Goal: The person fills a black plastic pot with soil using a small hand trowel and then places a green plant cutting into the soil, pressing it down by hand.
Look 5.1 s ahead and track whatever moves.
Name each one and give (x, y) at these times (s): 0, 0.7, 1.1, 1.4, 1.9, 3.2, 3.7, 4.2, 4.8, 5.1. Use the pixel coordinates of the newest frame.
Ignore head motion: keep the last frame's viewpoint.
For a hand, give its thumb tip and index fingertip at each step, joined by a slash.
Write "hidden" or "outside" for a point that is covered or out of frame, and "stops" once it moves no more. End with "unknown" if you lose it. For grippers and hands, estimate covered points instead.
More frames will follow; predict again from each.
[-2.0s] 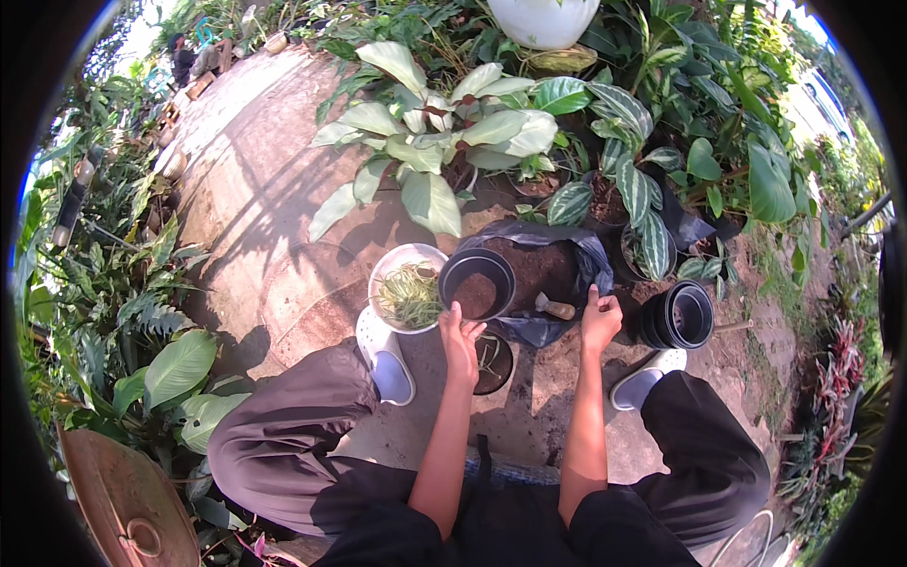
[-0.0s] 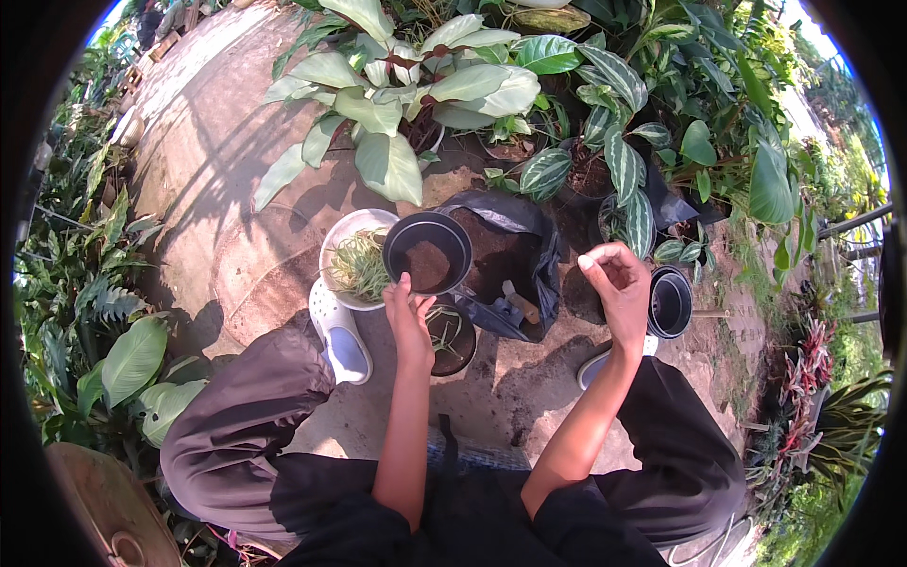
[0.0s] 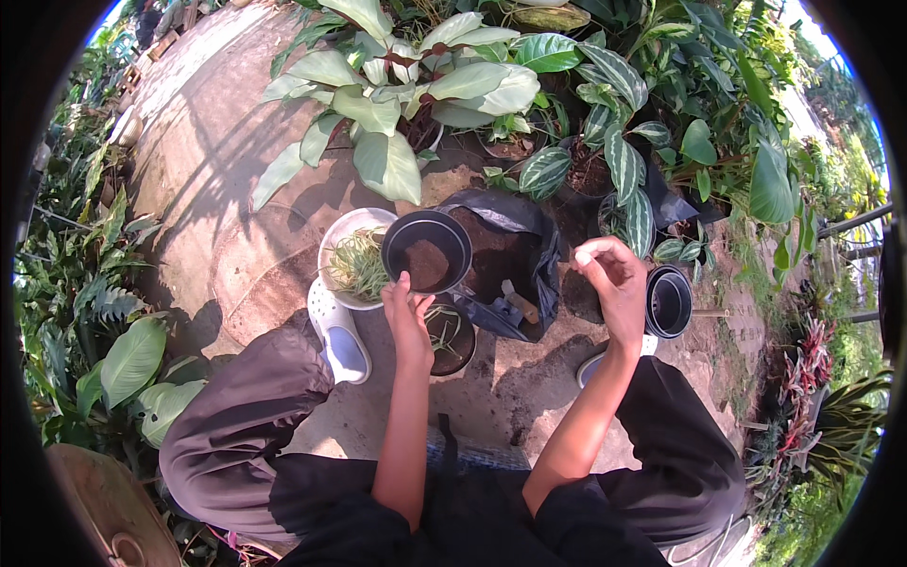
black plastic pot with soil: (427, 252) (423, 251) (418, 250) (417, 251) (426, 250) (412, 253) (420, 255) (445, 254) (478, 269) (484, 276)
small hand trowel: (513, 296) (510, 292) (510, 288) (532, 261) (483, 265) (498, 273) (538, 273) (559, 260) (503, 291) (508, 290)
left hand: (402, 277)/(403, 284) (398, 275)/(400, 282) (393, 277)/(397, 281) (392, 276)/(397, 282) (400, 274)/(403, 280) (386, 277)/(393, 277) (393, 277)/(399, 287) (416, 274)/(416, 282) (454, 291)/(442, 289) (458, 295)/(444, 292)
right hand: (570, 262)/(572, 258) (521, 308)/(525, 302) (514, 302)/(527, 295) (540, 284)/(548, 272) (494, 295)/(493, 271) (497, 267)/(498, 293) (538, 271)/(541, 301) (575, 270)/(563, 291) (519, 298)/(529, 289) (534, 301)/(543, 293)

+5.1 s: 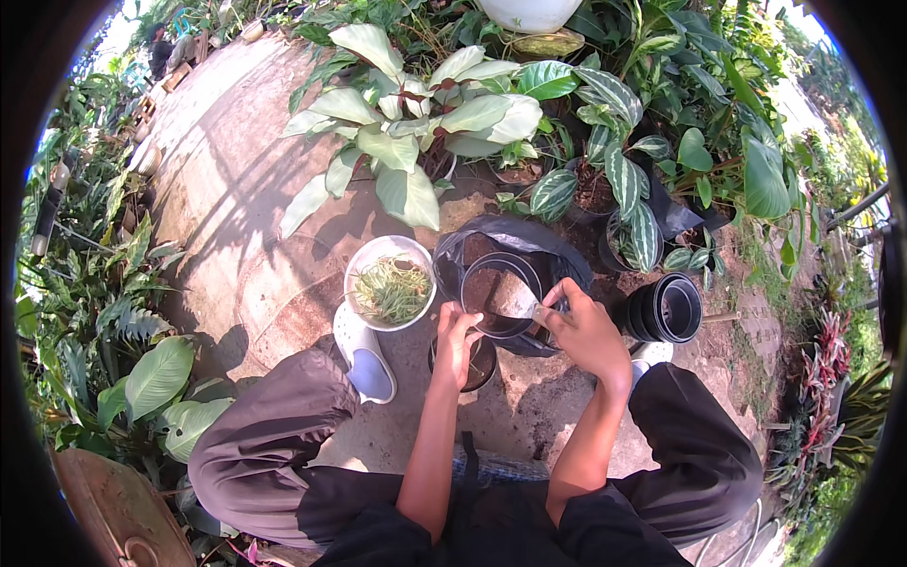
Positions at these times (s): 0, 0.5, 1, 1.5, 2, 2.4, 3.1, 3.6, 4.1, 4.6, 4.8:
black plastic pot with soil: (500, 295) (440, 283) (441, 284) (440, 284) (452, 284) (470, 288) (492, 292) (439, 289) (425, 287) (431, 289) (438, 286)
small hand trowel: (522, 302) (558, 279) (514, 305) (516, 299) (544, 273) (525, 292) (511, 300) (552, 272) (490, 248) (505, 286) (499, 255)
left hand: (477, 314)/(464, 312) (426, 308)/(416, 306) (425, 309)/(418, 306) (426, 309)/(422, 308) (437, 310)/(432, 307) (457, 314)/(442, 311) (473, 320)/(459, 309) (425, 317)/(416, 316) (414, 315)/(406, 311) (420, 316)/(414, 313) (428, 312)/(420, 313)
right hand: (547, 313)/(555, 305) (586, 295)/(588, 295) (526, 304)/(525, 306) (524, 297)/(526, 300) (568, 285)/(570, 287) (552, 298)/(560, 303) (530, 308)/(542, 305) (575, 287)/(583, 288) (502, 256)/(514, 258) (527, 293)/(530, 294) (521, 265)/(525, 267)

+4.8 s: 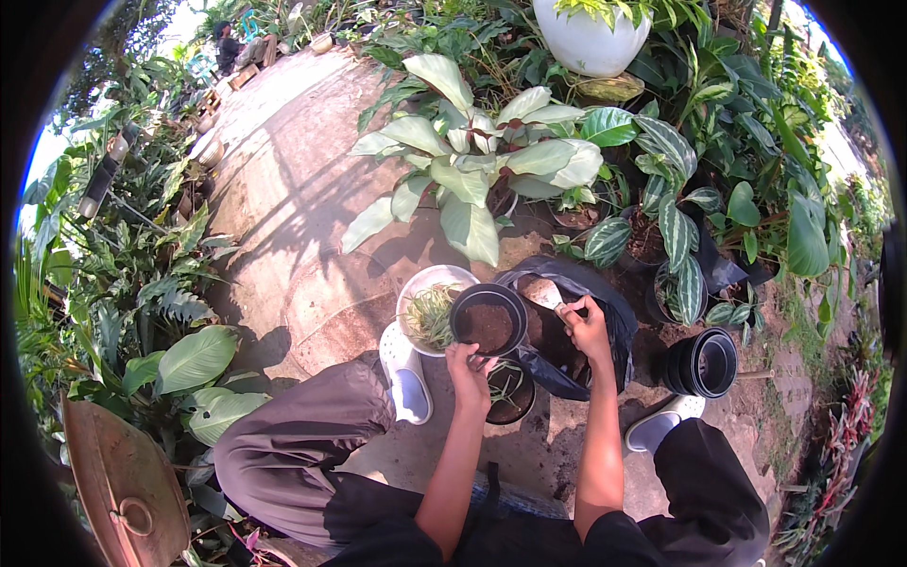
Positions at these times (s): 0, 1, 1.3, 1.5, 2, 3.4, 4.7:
black plastic pot with soil: (488, 320) (487, 316) (484, 319) (483, 317) (491, 317) (493, 322) (536, 331)
small hand trowel: (548, 296) (554, 325) (572, 328) (567, 332) (557, 317) (576, 314) (556, 338)
left hand: (475, 344)/(467, 344) (473, 342)/(463, 344) (469, 345)/(460, 344) (468, 346)/(461, 340) (471, 347)/(464, 344) (473, 346)/(473, 345) (517, 351)/(508, 350)
right hand: (568, 308)/(572, 310) (564, 336)/(569, 339) (582, 335)/(588, 334) (575, 338)/(583, 340) (555, 315)/(564, 321) (587, 322)/(595, 322) (580, 363)/(591, 343)

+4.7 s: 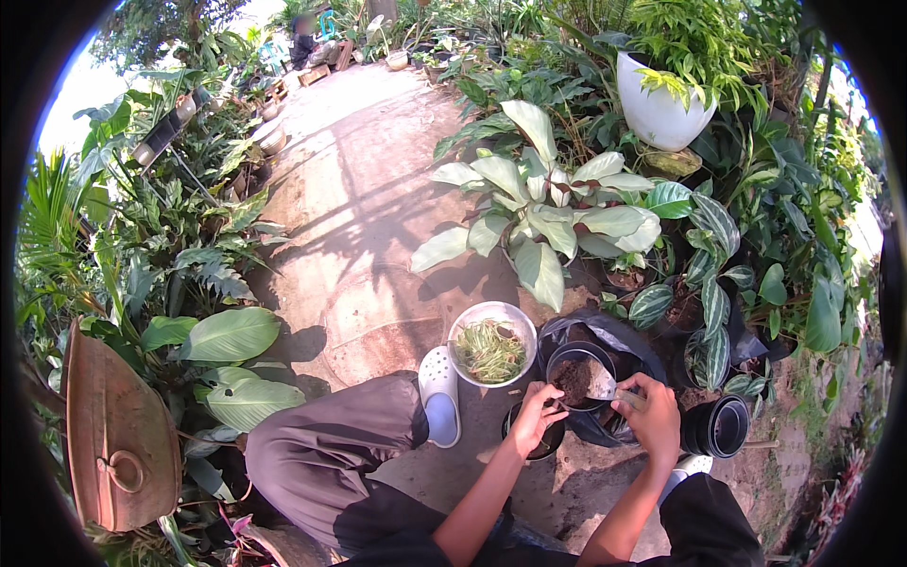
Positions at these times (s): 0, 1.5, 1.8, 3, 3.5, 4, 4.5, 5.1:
black plastic pot with soil: (578, 377) (570, 374) (533, 357) (529, 356) (531, 356) (545, 358) (552, 369) (555, 376)
small hand trowel: (601, 384) (608, 372) (623, 370) (583, 392) (583, 390) (584, 391) (591, 396) (602, 398)
left hand: (559, 392)/(549, 390) (550, 392)/(540, 389) (517, 381)/(508, 375) (512, 380)/(506, 371) (515, 380)/(508, 371) (517, 369)/(521, 376) stops
right hand: (618, 409)/(630, 392) (634, 394)/(640, 383) (642, 386)/(648, 384) (589, 408)/(597, 394) (586, 406)/(595, 391) (584, 407)/(596, 392) (598, 415)/(600, 393) (607, 411)/(616, 397)

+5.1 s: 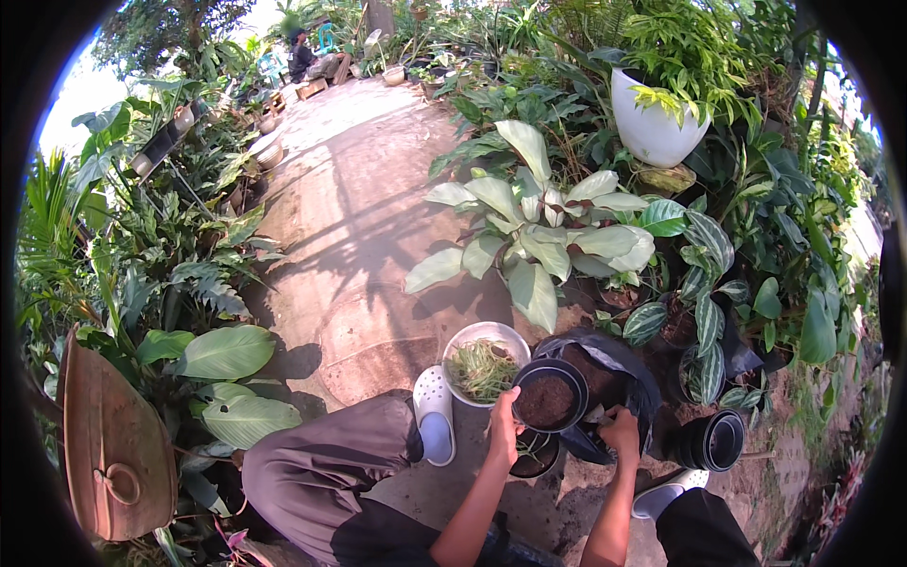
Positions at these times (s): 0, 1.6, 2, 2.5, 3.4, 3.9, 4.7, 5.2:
black plastic pot with soil: (548, 395) (551, 397) (550, 397) (537, 389) (563, 387) (577, 397) stops
small hand trowel: (597, 415) (590, 416) (590, 408) (592, 402) (603, 400) (597, 415) (619, 426) (607, 424)
left hand: (512, 389)/(518, 401) (515, 390)/(518, 405) (514, 390)/(519, 403) (506, 391)/(509, 397) (542, 404)/(533, 402) (555, 415)/(546, 414) (556, 423)/(548, 418) (551, 420)/(541, 416)
right hand: (601, 428)/(610, 414) (588, 417)/(596, 412) (588, 415)/(597, 412) (593, 410)/(602, 408) (617, 417)/(627, 410) (602, 429)/(615, 420) (631, 442)/(637, 433) (619, 441)/(626, 432)

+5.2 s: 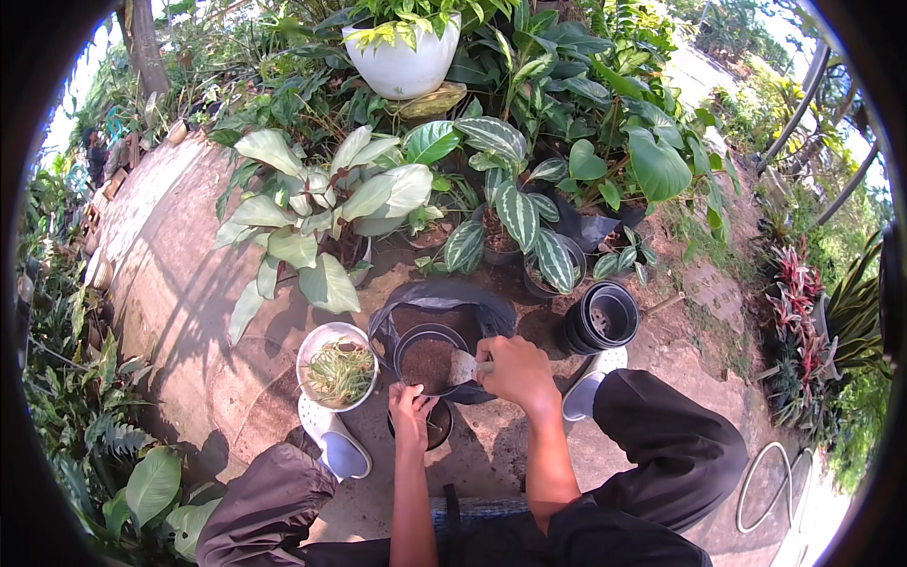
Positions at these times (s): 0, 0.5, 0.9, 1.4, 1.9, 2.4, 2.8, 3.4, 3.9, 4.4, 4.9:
black plastic pot with soil: (431, 360) (430, 360) (427, 358) (427, 358) (429, 357) (402, 359) (366, 364) (353, 366) stops
small hand trowel: (463, 367) (450, 357) (450, 364) (434, 359) (458, 366) (480, 332) (443, 350) (426, 344) (455, 338) (421, 364) (451, 338)
left hand: (417, 387)/(408, 388) (420, 386)/(411, 383) (414, 386)/(407, 383) (415, 385)/(407, 380) (414, 386)/(406, 382) (392, 392)/(384, 376) (362, 393)/(362, 380) (352, 398)/(351, 388) stops
right hand: (485, 377)/(488, 364) (471, 368)/(480, 353) (471, 375)/(475, 356) (455, 372)/(463, 354) (477, 377)/(485, 360) (508, 348)/(518, 330) (459, 360)/(463, 347) (447, 356)/(452, 339) (471, 350)/(477, 336) (434, 371)/(440, 360) (463, 351)/(468, 337)

